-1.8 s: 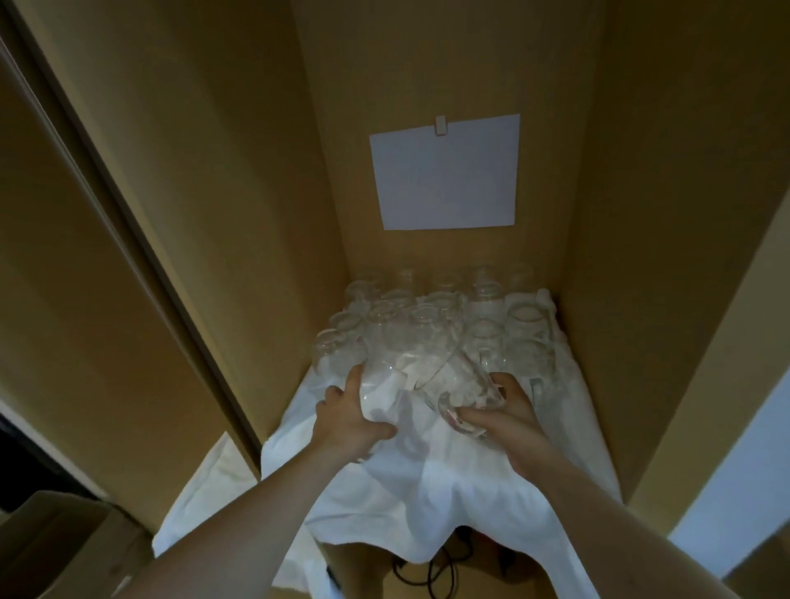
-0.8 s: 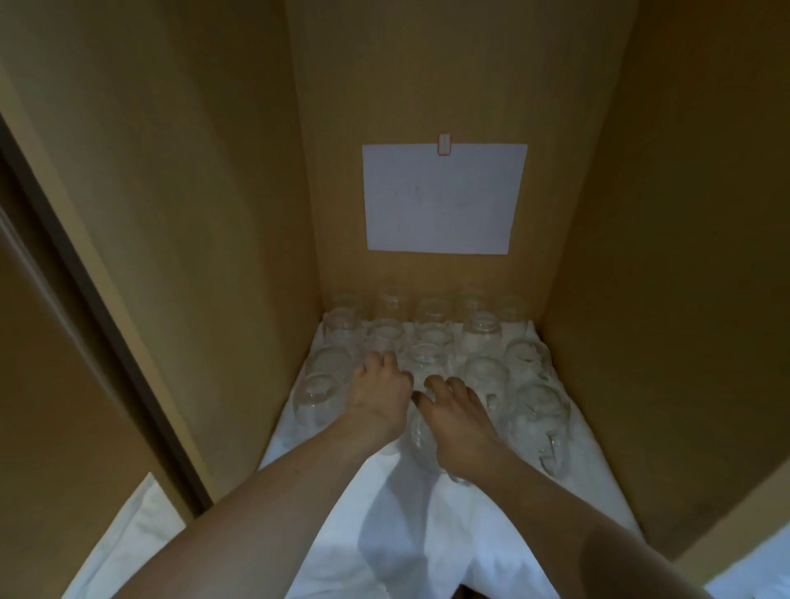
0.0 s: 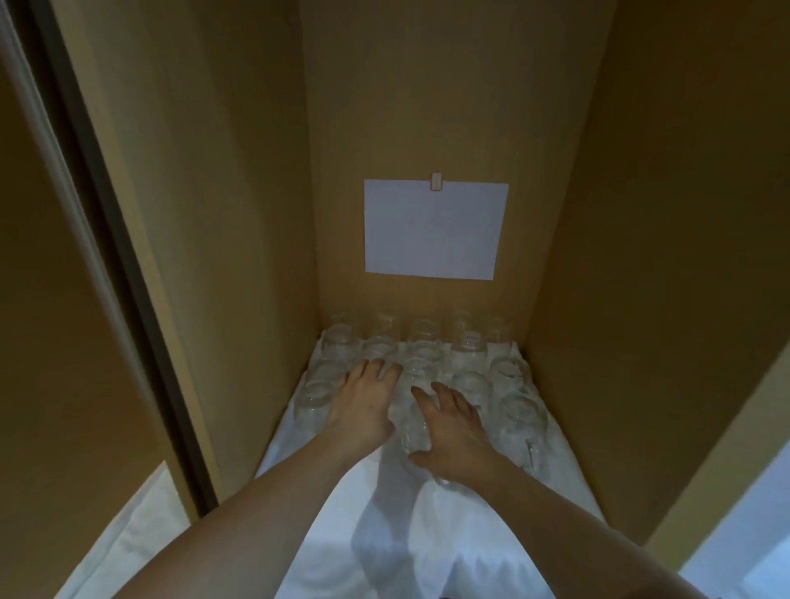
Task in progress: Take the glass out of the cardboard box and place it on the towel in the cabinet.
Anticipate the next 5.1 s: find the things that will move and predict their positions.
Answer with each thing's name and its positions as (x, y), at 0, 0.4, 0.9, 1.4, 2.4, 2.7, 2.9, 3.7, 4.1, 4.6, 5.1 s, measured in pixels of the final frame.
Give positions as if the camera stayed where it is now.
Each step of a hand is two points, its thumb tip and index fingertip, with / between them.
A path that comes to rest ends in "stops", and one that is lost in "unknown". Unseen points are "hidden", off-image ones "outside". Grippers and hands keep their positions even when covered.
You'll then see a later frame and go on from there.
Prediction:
tall clear glass: hidden hidden hidden hidden (215, 444) (215, 444) (215, 444) (215, 444) (215, 444) (217, 443) (197, 446)
glass mug with handle: hidden hidden hidden hidden (290, 465) (290, 465) (290, 465) (290, 465) (290, 465) (295, 466) (272, 465)
left hand: (391, 426)/(398, 364) (386, 411)/(366, 357) (315, 486)/(298, 427) (122, 579)/(122, 497) outside (42, 493)/(38, 447) (73, 475)/(69, 437) (158, 438)/(159, 422) (205, 441)/(194, 430) (225, 455)/(216, 437) (205, 456)/(195, 443)
right hand: (407, 452)/(415, 381) (394, 438)/(402, 367) (329, 513)/(342, 432) outside/(189, 508) (9, 553)/(67, 481) (67, 501)/(115, 449) (91, 492)/(133, 445) (170, 464)/(209, 447) (230, 474)/(267, 469) (264, 477)/(303, 462) (243, 464)/(282, 460)

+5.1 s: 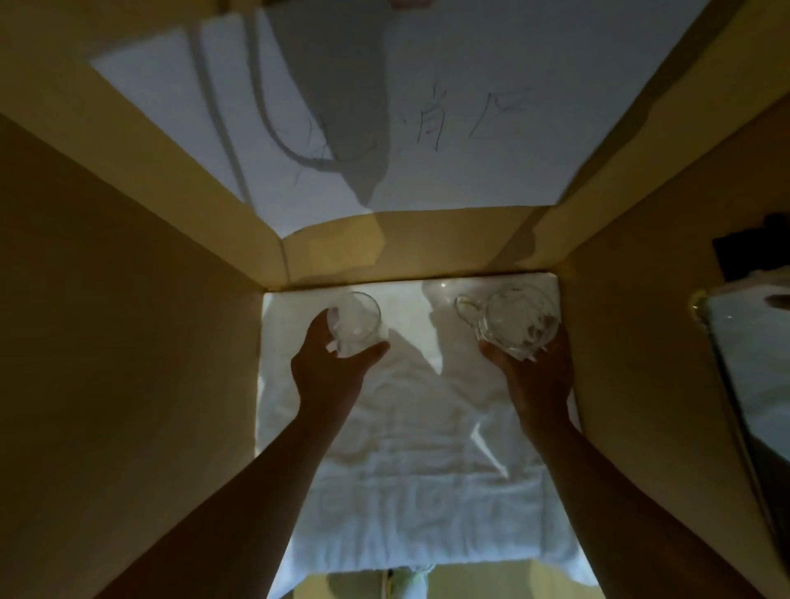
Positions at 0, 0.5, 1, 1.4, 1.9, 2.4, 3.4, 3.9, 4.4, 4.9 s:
tall clear glass: (355, 324) (289, 470) hidden hidden hidden hidden hidden hidden hidden hidden
glass mug with handle: (517, 321) (567, 393) hidden hidden hidden hidden hidden hidden hidden hidden
left hand: (388, 342)/(338, 310) (368, 533)/(277, 440) unknown
right hand: (476, 341)/(532, 308) (526, 506)/(600, 397) unknown

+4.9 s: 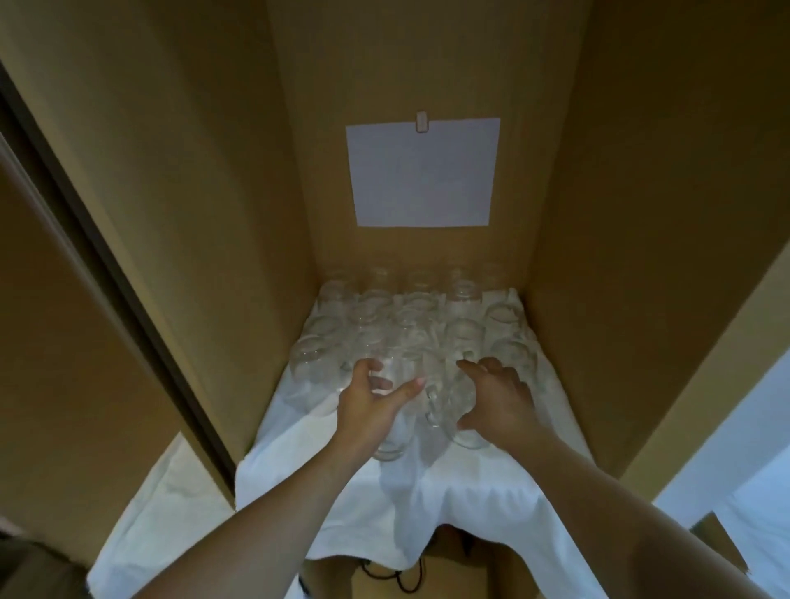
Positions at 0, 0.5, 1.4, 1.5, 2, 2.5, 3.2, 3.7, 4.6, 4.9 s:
tall clear glass: (394, 408) (398, 389) (356, 412) (357, 405) (348, 398) (351, 391) stops
left hand: (424, 377)/(387, 367) (437, 385)/(392, 366) (324, 423)/(286, 399) (321, 431)/(290, 411) (293, 429)/(279, 405) (299, 379)/(292, 347) (340, 309)/(338, 293) (348, 274)/(343, 262) (360, 289)/(343, 267) (356, 287)/(343, 270)
right hand: (457, 421)/(459, 355) (431, 436)/(449, 364) (378, 462)/(389, 376) (368, 451)/(376, 366) (332, 426)/(333, 357) (323, 399)/(334, 337) (366, 319)/(380, 288) (381, 286)/(388, 262) (371, 290)/(369, 268) (370, 288)/(370, 267)

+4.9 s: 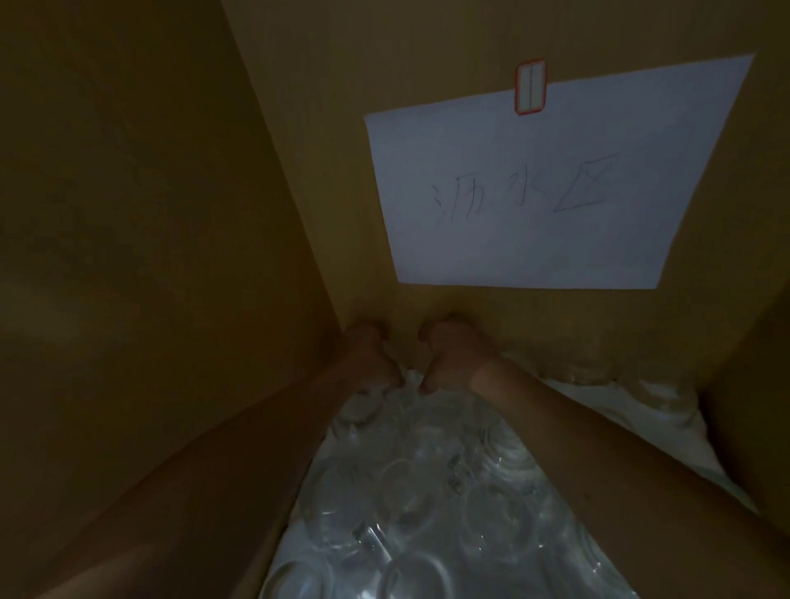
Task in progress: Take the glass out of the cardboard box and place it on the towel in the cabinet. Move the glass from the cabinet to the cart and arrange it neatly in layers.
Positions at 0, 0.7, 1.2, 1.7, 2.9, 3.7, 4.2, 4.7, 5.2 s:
glass mug with handle: (374, 361) (357, 277) (259, 363) hidden hidden hidden hidden hidden hidden
tall clear glass: (438, 358) (506, 274) (638, 364) hidden hidden hidden hidden hidden hidden
left hand: (399, 379)/(382, 340) (392, 280)/(330, 225) (209, 333)/(234, 332) unknown
right hand: (421, 388)/(423, 342) (441, 304)/(516, 224) (609, 463)/outside unknown

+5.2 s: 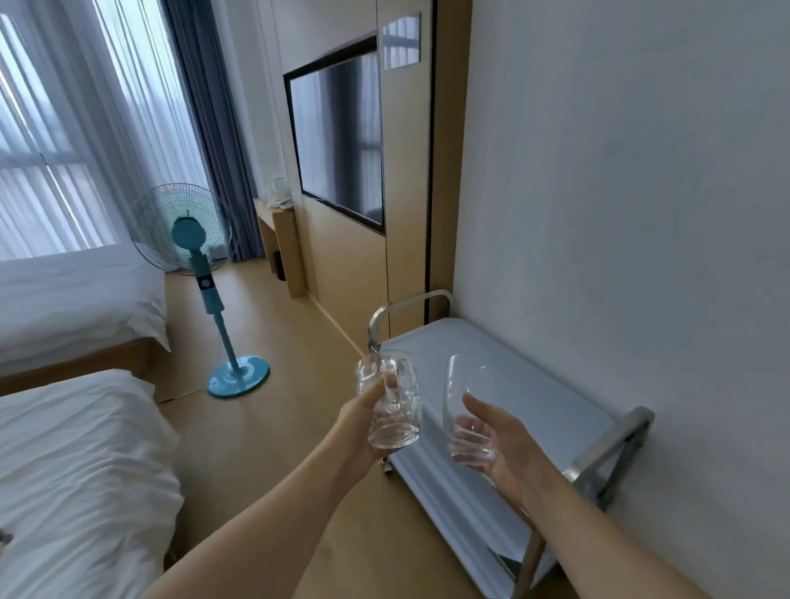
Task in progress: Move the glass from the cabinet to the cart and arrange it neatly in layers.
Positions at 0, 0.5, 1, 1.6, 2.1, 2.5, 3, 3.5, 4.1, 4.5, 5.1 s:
glass mug with handle: (389, 399) (371, 360) (387, 315) (419, 318) (440, 319) (452, 320) (457, 320) stops
tall clear glass: (470, 409) (425, 360) (436, 316) (468, 319) (472, 315) (470, 330) (470, 329) (456, 333) (425, 341) (388, 365) (383, 401)
left hand: (398, 378)/(409, 392) (367, 331)/(387, 348) (390, 290)/(400, 309) (432, 292)/(419, 312) (448, 303)/(440, 305) (453, 318)/(445, 304) (457, 320)/(452, 304) (450, 325)/(441, 313) (411, 334)/(416, 318) (376, 364)/(381, 354) (374, 407)/(380, 396)
right hand: (458, 401)/(457, 418) (413, 353)/(422, 367) (427, 308)/(431, 324) (460, 309)/(462, 328) (463, 310)/(469, 321) (458, 321)/(473, 337) (458, 320)/(476, 337) (443, 324)/(462, 340) (410, 333)/(434, 345) (375, 357)/(397, 372) (372, 396)/(391, 403)

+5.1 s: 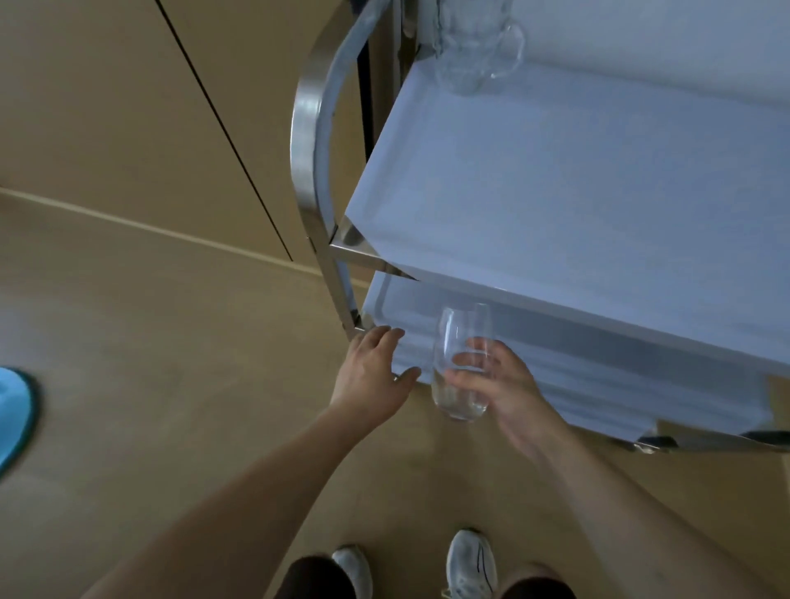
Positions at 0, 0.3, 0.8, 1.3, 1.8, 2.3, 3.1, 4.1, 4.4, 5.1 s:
tall clear glass: (463, 361) (455, 320) (452, 278) (442, 221) (423, 191) (426, 192) hidden hidden hidden hidden
left hand: (414, 370)/(398, 332) (418, 324)/(406, 297) (417, 293)/(406, 286) (412, 287)/(406, 285) (412, 285)/(406, 283) (413, 287)/(406, 282) (444, 331)/(431, 310) unknown
right hand: (445, 376)/(460, 343) (439, 335)/(455, 303) (426, 297)/(456, 265) (420, 243)/(445, 214) (408, 200)/(423, 190) (410, 218)/(430, 207) (451, 334)/(478, 305) unknown

